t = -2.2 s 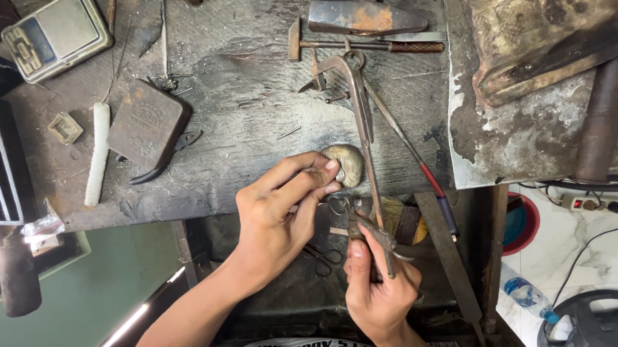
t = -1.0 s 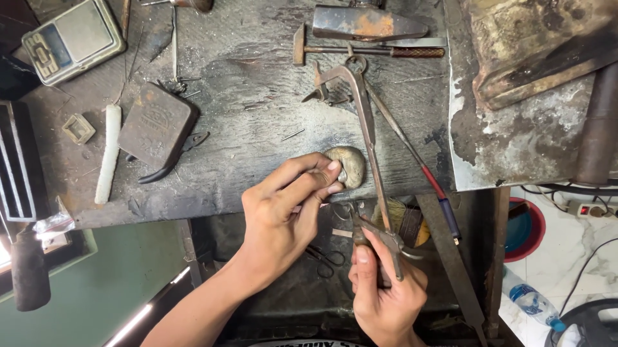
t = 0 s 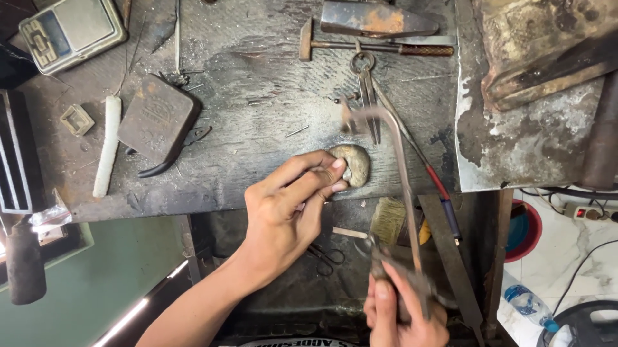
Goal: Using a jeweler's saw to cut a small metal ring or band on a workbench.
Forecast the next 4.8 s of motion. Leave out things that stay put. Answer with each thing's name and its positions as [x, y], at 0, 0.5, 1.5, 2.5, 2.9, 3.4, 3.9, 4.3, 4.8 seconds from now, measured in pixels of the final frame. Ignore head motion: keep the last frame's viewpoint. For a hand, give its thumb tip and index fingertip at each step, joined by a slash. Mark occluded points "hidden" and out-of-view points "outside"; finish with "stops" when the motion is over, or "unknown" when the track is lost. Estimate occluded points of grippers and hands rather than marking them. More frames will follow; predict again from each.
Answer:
jeweler's saw: [409, 204] [383, 163] [382, 162] [383, 172] [379, 162] [383, 205] [382, 164] [378, 161] [399, 221]
right hand: [385, 283]/[382, 266] [370, 256]/[372, 235] [374, 257]/[374, 234] [375, 262]/[375, 241] [369, 253]/[370, 230] [366, 275]/[367, 257] [372, 259]/[373, 237] [369, 255]/[371, 230] [372, 282]/[372, 267]

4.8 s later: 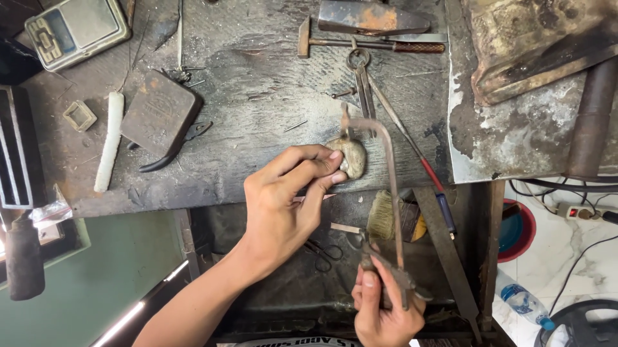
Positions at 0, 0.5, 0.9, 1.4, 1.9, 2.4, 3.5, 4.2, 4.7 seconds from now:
jeweler's saw: [396, 212] [376, 152] [376, 153] [398, 195] [373, 148] [373, 147] [392, 167] [376, 162] [397, 185]
right hand: [370, 271]/[369, 257] [369, 240]/[370, 219] [365, 243]/[368, 220] [374, 268]/[373, 253] [369, 237]/[370, 214] [369, 238]/[369, 215] [378, 257]/[378, 235] [370, 253]/[372, 228] [377, 265]/[378, 246]

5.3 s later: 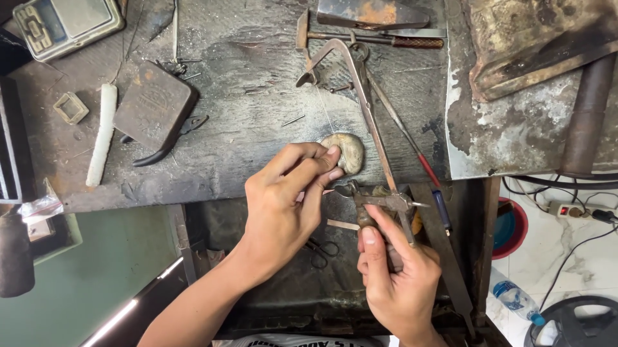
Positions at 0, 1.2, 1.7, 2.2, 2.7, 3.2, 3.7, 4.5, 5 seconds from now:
jeweler's saw: [377, 141] [386, 153] [378, 141] [381, 166] [400, 170] [376, 144] [376, 142] [388, 157] [375, 149]
right hand: [369, 235]/[370, 208] [371, 242]/[372, 220] [370, 237]/[370, 210] [364, 257]/[368, 235] [377, 256]/[379, 237] [368, 236]/[369, 212] [366, 240]/[368, 213] [374, 248]/[375, 227] [366, 241]/[369, 216]

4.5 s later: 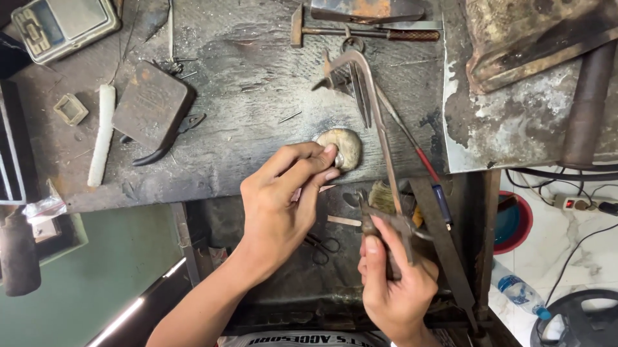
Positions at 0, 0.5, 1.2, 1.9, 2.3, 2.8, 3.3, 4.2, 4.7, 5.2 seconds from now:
jeweler's saw: [385, 151] [372, 144] [408, 206] [375, 141] [375, 173] [388, 158] [371, 144] [434, 202] [491, 124] [484, 105]
small silver ring: [338, 161] [339, 161] [339, 161] [339, 160] [339, 159] [340, 160] [339, 159] [336, 161] [337, 183] [328, 191]
left hand: [331, 165]/[334, 157] [327, 166]/[336, 155] [331, 164]/[333, 155] [328, 164]/[334, 155] [328, 164]/[333, 158] [329, 162]/[333, 164] [325, 164]/[334, 157] [330, 164]/[329, 161] [337, 195]/[328, 165] [319, 206]/[315, 180]
right hand: [372, 242]/[373, 221] [364, 235]/[366, 210] [371, 270]/[373, 257] [362, 234]/[365, 211] [358, 249]/[361, 231] [369, 242]/[371, 223] [362, 237]/[366, 213] [384, 264]/[386, 248] [372, 208]/[407, 172] [349, 201]/[391, 157]

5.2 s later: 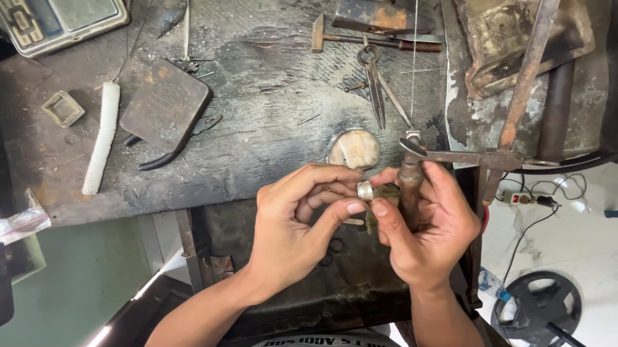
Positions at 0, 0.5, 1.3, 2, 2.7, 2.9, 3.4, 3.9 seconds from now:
jeweler's saw: [515, 111] [523, 118] [520, 123] [445, 128] [397, 142] [396, 142] [393, 157] [405, 172]
small silver ring: [365, 191] [367, 191] [368, 191] [361, 163] [369, 158] stops
left hand: [363, 205]/[357, 180] [365, 204]/[353, 164] [358, 193]/[354, 162] [357, 165]/[363, 159] [361, 162]/[366, 153] [362, 161]/[365, 154] [361, 160]/[364, 159] [363, 162]/[370, 159]
right hand: [381, 200]/[424, 157] [381, 203]/[428, 161] [377, 203]/[425, 164] [410, 225]/[417, 192] [389, 227]/[389, 205] [387, 227]/[388, 205] [382, 243]/[383, 222] [387, 252]/[390, 233]

